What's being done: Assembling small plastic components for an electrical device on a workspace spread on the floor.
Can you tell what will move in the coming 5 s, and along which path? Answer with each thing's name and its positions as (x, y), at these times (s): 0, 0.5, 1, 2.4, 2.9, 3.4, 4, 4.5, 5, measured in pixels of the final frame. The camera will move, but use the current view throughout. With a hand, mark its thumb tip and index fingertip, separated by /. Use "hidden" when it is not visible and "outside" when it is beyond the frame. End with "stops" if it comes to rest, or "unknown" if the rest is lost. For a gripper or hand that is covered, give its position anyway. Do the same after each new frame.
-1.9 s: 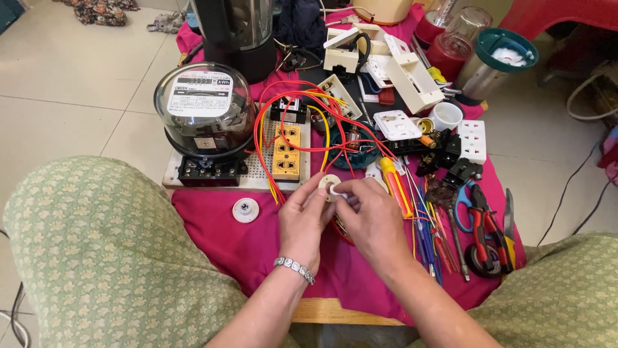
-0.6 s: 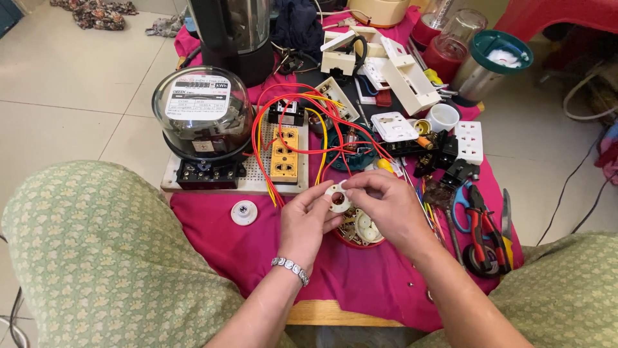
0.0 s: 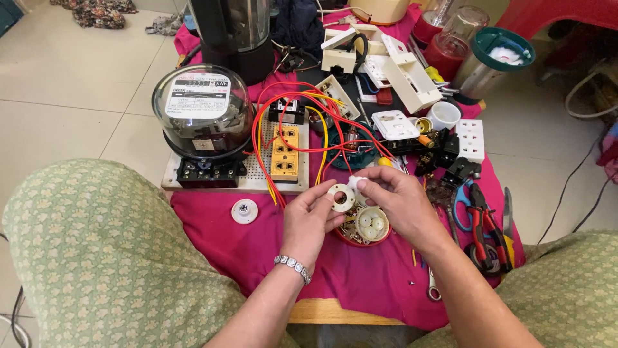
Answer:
white cotton wad: (356, 184) (353, 186) (355, 189) (359, 186) (356, 187) (343, 197) (350, 197) (343, 191) (350, 196)
left hand: (329, 198)/(333, 182) (329, 199)/(334, 182) (336, 201)/(341, 181) (336, 201)/(337, 182) (330, 198)/(324, 177) (336, 201)/(336, 177) (343, 203)/(343, 187) (331, 199)/(326, 183) (338, 198)/(340, 187)
right hand: (361, 186)/(359, 177) (353, 193)/(352, 178) (348, 195)/(349, 184) (352, 189)/(354, 183) (354, 187)/(356, 182) (343, 193)/(346, 187) (351, 193)/(349, 190) (338, 194)/(337, 185) (347, 199)/(340, 194)

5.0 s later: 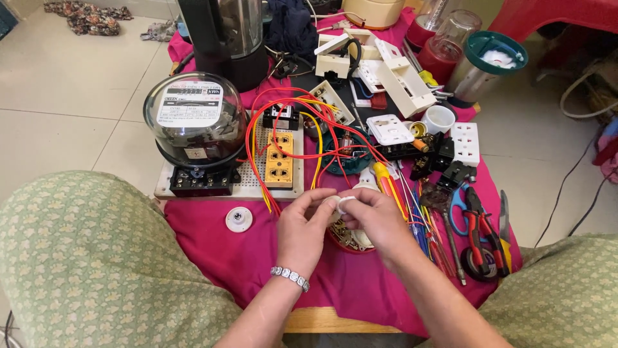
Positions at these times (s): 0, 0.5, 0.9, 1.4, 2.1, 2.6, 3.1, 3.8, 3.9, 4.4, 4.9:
left hand: (334, 204)/(336, 193) (335, 205)/(333, 193) (322, 199)/(321, 196) (330, 207)/(331, 199) (334, 206)/(332, 191) (332, 207)/(333, 199) (331, 204)/(329, 200) (334, 206)/(334, 200) (334, 207)/(334, 199) (332, 210)/(331, 201) (326, 208)/(328, 196)

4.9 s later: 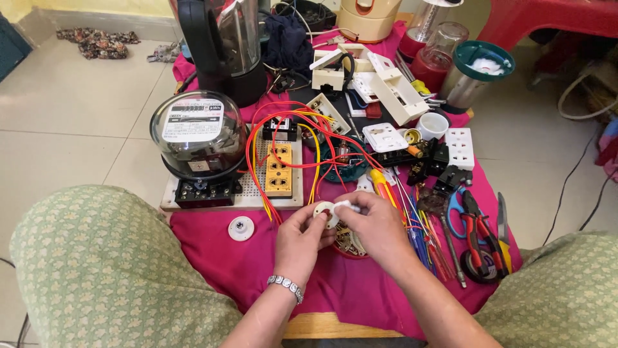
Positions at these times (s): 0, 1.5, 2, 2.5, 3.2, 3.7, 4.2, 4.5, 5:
cream plastic ring: (325, 215) (324, 220) (326, 216) (335, 223) (337, 224) (332, 220) (327, 211) (330, 210) (334, 214)
left hand: (322, 216)/(324, 204) (323, 219)/(323, 210) (325, 222)/(326, 199) (332, 225)/(338, 219) (331, 219)/(336, 216) (325, 213)/(335, 209) (319, 209)/(326, 199) (324, 212)/(329, 200) (331, 222)/(334, 200)
right hand: (337, 213)/(338, 203) (334, 218)/(337, 217) (337, 217)/(337, 212) (349, 221)/(349, 217) (349, 213)/(349, 208) (336, 218)/(337, 207) (336, 211)/(337, 212) (340, 209)/(335, 206) (347, 212)/(342, 209)

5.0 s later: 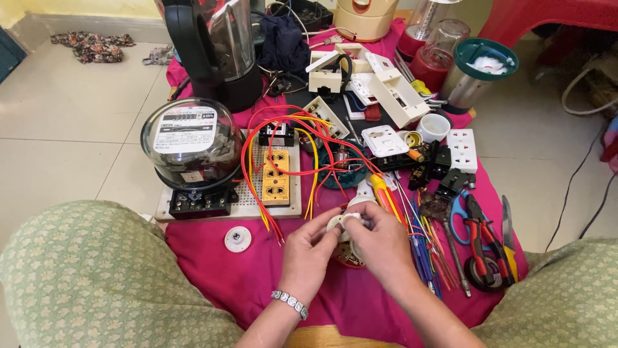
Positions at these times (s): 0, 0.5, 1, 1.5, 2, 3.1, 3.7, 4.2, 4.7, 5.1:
cream plastic ring: (338, 226) (337, 219) (333, 222) (321, 222) (255, 217) (256, 238) stops
white cotton wad: (352, 218) (350, 214) (343, 229) (326, 243) (344, 219) (392, 219) (404, 231) (391, 225) (390, 210) (365, 212)
left hand: (335, 234)/(338, 211) (332, 227)/(335, 210) (329, 227)/(331, 212) (315, 225)/(319, 210) (253, 211)/(246, 207) (238, 218)/(235, 218) (373, 249)/(377, 239) (372, 249)/(371, 236) (355, 223)/(353, 210) (354, 226)/(352, 206)
right hand: (351, 224)/(347, 220) (348, 218)/(347, 215) (337, 233)/(340, 223) (322, 247)/(322, 242) (344, 226)/(346, 221) (384, 225)/(385, 217) (391, 236)/(390, 227) (396, 234)/(393, 219) (393, 219)/(390, 203) (372, 221)/(368, 206)

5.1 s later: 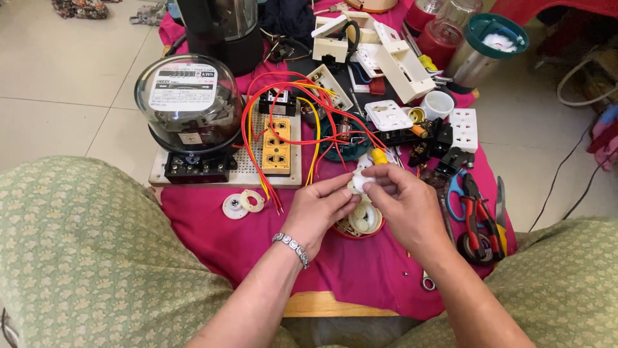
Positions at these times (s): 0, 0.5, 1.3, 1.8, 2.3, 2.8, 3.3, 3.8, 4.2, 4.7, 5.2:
white cotton wad: (363, 181) (369, 190) (357, 201) (357, 195) (357, 197) (357, 197) (357, 197) (356, 198) (356, 191) (354, 191) (355, 185)
right hand: (369, 189)/(366, 175) (362, 195)/(358, 182) (355, 196)/(353, 194) (355, 199)/(353, 192) (352, 199)/(349, 196) (355, 193)/(353, 190) (354, 190)/(352, 188) (351, 191)/(349, 189) (350, 192)/(348, 185) stops

